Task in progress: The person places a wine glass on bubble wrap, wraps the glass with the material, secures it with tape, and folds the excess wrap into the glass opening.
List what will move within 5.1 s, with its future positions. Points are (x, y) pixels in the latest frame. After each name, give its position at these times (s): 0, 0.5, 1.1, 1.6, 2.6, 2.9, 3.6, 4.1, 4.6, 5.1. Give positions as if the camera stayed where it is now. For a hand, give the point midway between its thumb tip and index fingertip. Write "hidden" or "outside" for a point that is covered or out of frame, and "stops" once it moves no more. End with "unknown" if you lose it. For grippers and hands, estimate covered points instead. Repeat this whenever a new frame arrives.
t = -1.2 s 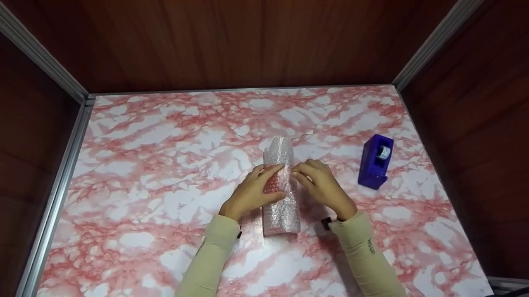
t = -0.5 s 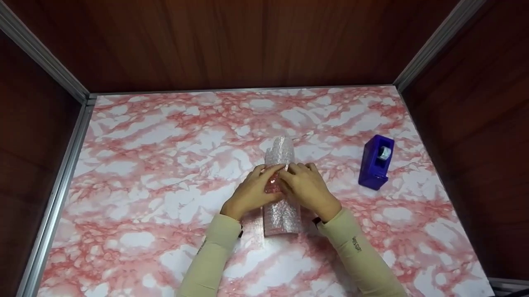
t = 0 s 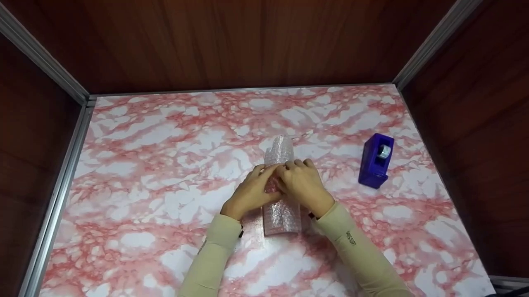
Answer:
red wine glass in bubble wrap: (280, 186) (280, 186) (280, 185) (280, 185) (282, 177) (285, 171) stops
left hand: (287, 176) (286, 177) (281, 185) (278, 178) (275, 164) (276, 166) (275, 172) (278, 176) (279, 175) (276, 185)
right hand: (284, 174) (286, 174) (288, 171) (290, 169) (291, 163) (292, 164) (289, 172) (296, 175) (300, 175) (302, 183)

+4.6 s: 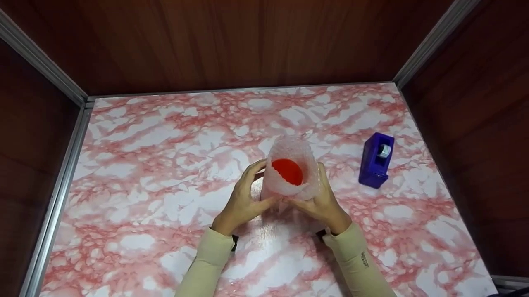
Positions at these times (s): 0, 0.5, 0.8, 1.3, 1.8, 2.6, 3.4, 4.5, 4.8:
left hand: (278, 176) (275, 186) (280, 186) (281, 188) (280, 188) (283, 190) (282, 188) (282, 189) (286, 186)
right hand: (299, 176) (302, 184) (300, 184) (300, 186) (296, 188) (293, 192) (293, 189) (289, 184) (288, 185)

